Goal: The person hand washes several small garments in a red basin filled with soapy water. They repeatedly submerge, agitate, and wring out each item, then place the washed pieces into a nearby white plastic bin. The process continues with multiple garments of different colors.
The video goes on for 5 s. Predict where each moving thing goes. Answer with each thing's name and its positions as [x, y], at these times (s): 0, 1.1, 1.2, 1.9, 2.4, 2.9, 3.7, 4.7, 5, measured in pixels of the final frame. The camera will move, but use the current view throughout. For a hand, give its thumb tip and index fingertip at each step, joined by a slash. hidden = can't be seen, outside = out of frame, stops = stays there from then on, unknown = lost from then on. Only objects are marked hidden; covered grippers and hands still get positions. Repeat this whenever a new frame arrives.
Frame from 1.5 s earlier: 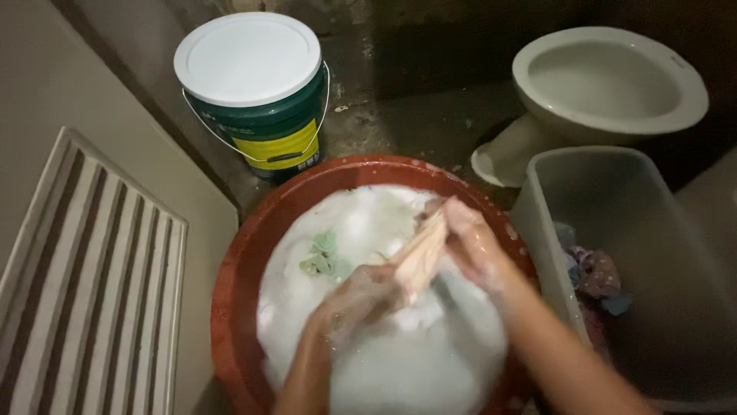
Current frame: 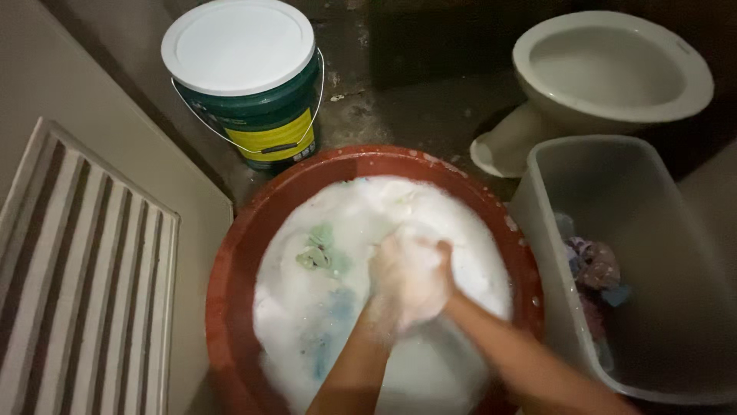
peach garment: [412, 274] [357, 288] [361, 289] [387, 271] [370, 282] [391, 262] [395, 269] [393, 248] [396, 243]
left hand: [405, 253]/[417, 247] [403, 344]/[405, 336] [406, 340]/[408, 332] [394, 277]/[395, 266] [385, 335]/[390, 327] [407, 231]/[410, 220] [406, 223]/[418, 224] [398, 228]/[413, 223] [401, 232]/[416, 227]
right hand: [402, 240]/[402, 250] [448, 265]/[437, 268] [449, 260]/[438, 262] [447, 235]/[431, 229] [451, 256]/[442, 258] [379, 198]/[374, 199] [402, 211]/[413, 183] [383, 240]/[409, 210] [383, 239]/[393, 221]

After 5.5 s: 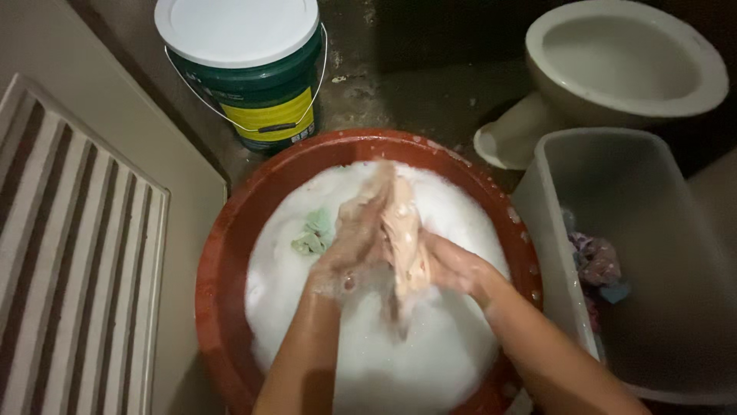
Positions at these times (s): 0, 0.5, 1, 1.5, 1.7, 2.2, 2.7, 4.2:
peach garment: [404, 242] [393, 244] [400, 254] [363, 230] [379, 215] [377, 214] [408, 217] [418, 175]
left hand: [376, 191]/[396, 190] [404, 212]/[414, 208] [406, 219]/[417, 215] [391, 218]/[388, 213] [385, 229]/[382, 221] [357, 236]/[340, 206] [373, 225]/[367, 213] [389, 197]/[387, 188]
right hand: [411, 231]/[398, 233] [395, 258]/[391, 239] [399, 235]/[402, 227] [410, 252]/[412, 236] [410, 231]/[403, 230] [415, 222]/[427, 210] [440, 189]/[421, 194] [434, 164]/[438, 164]

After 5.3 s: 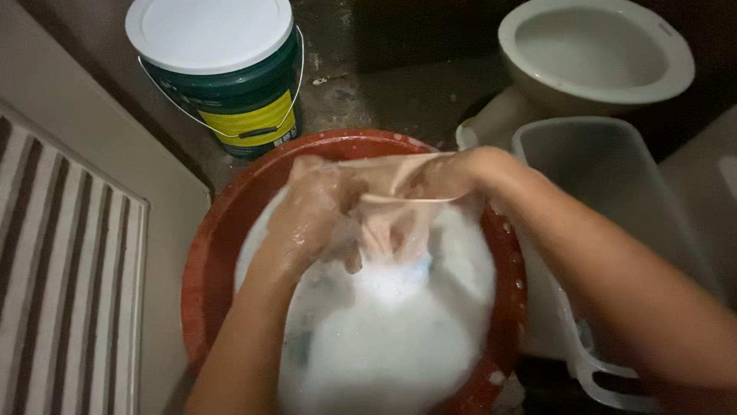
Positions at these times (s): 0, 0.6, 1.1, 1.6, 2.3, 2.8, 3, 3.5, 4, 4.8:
peach garment: [389, 207] [370, 244] [361, 275] [364, 262] [384, 250] [377, 261] [383, 288] [395, 274] [401, 233] [394, 173]
left hand: [348, 236]/[357, 214] [400, 294]/[380, 257] [383, 304]/[367, 289] [364, 273]/[354, 268] [390, 235]/[395, 238] [371, 270]/[358, 263] [382, 310]/[369, 298] [386, 301]/[375, 283] [416, 241]/[405, 219] [375, 132]/[396, 143]
right hand: [407, 196]/[408, 193] [402, 283]/[391, 251] [392, 323]/[389, 306] [370, 263]/[360, 256] [390, 223]/[379, 235] [400, 251]/[411, 236] [396, 299]/[391, 276] [392, 288]/[385, 278] [399, 205]/[386, 213] [380, 142]/[380, 158]

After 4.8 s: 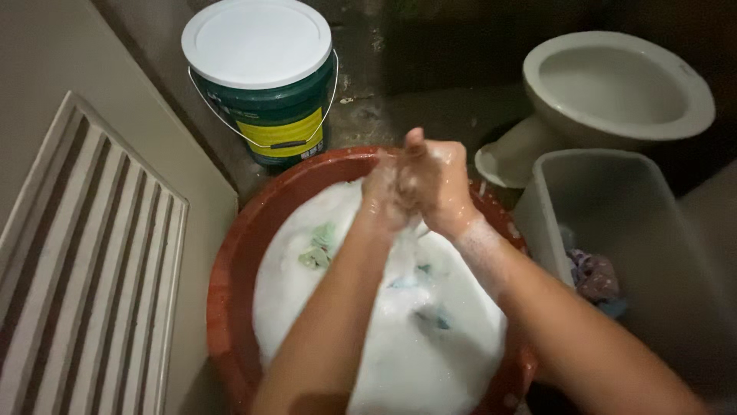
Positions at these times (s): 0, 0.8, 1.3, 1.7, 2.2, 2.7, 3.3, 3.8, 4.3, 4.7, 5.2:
peach garment: [408, 188] [403, 217] [552, 174] hidden hidden hidden hidden hidden hidden hidden hidden
white garment with colorful print: hidden hidden hidden hidden [409, 232] [421, 305] [430, 165] [318, 220] [322, 260] stops
light blue garment: [424, 294] [424, 294] [424, 294] [424, 294] [424, 294] [424, 294] [424, 294] [424, 294] [418, 282] [413, 272] [407, 260]
left hand: [390, 150]/[410, 160] [453, 153]/[437, 172] [544, 154]/[546, 157] [523, 224]/[505, 203] [373, 346]/[370, 310] [378, 303]/[386, 270] [383, 228]/[372, 204] [308, 213]/[298, 195] [347, 323]/[342, 298] [369, 323]/[363, 303] [413, 253]/[426, 245]
right hand: [398, 158]/[396, 173] [379, 258]/[371, 250] [538, 157]/[527, 168] [534, 207]/[526, 206] [396, 290]/[396, 266] [416, 272]/[417, 268] [473, 90]/[461, 85] [406, 327]/[405, 298] [420, 330]/[414, 312] [417, 325]/[412, 317] [397, 241]/[407, 205]

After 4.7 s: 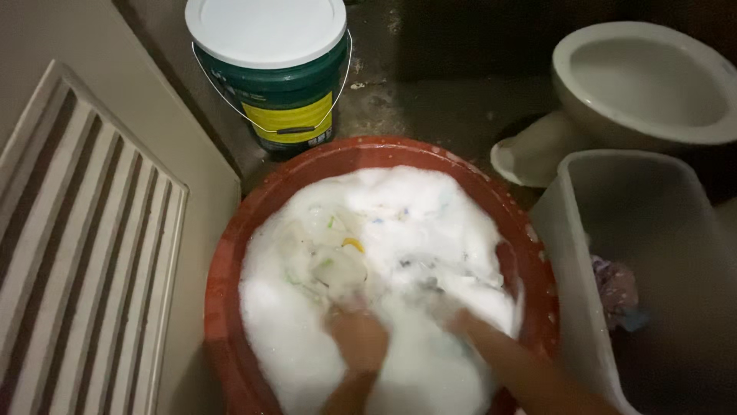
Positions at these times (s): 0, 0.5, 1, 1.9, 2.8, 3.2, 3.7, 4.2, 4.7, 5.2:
light blue garment: [439, 295] [444, 271] [432, 298] [413, 279] [418, 295] [348, 273] [358, 287] [402, 254] [421, 269] [407, 285]
left hand: [384, 324]/[377, 302] [434, 253]/[447, 245] [417, 264]/[409, 258] [408, 292]/[398, 287] [406, 246]/[391, 252] [406, 294]/[403, 259] [406, 330]/[398, 277] [397, 230]/[401, 226] [406, 255]/[412, 238] [406, 237]/[414, 253]
right hand: [432, 326]/[426, 318] [423, 242]/[434, 203] [430, 245]/[429, 246] [415, 276]/[416, 264] [411, 231]/[416, 232] [395, 339]/[403, 310] [420, 291]/[423, 298] [394, 239]/[415, 184] [429, 206]/[429, 221] [402, 243]/[411, 250]

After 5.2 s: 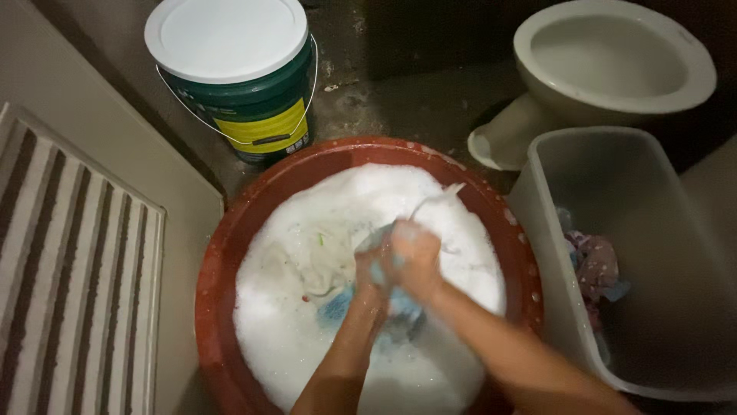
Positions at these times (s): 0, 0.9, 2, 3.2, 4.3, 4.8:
light blue garment: [386, 282] [399, 260] [393, 271] [375, 283] [395, 265] [378, 272]
left hand: [386, 235]/[396, 249] [372, 270]/[366, 209] [415, 253]/[415, 232] [414, 254]/[414, 252] [360, 235]/[374, 222] [394, 237]/[404, 238]
right hand: [381, 242]/[390, 247] [412, 245]/[405, 244] [421, 292]/[403, 257] [417, 236]/[410, 240] [432, 281]/[420, 249] [382, 253]/[413, 206]

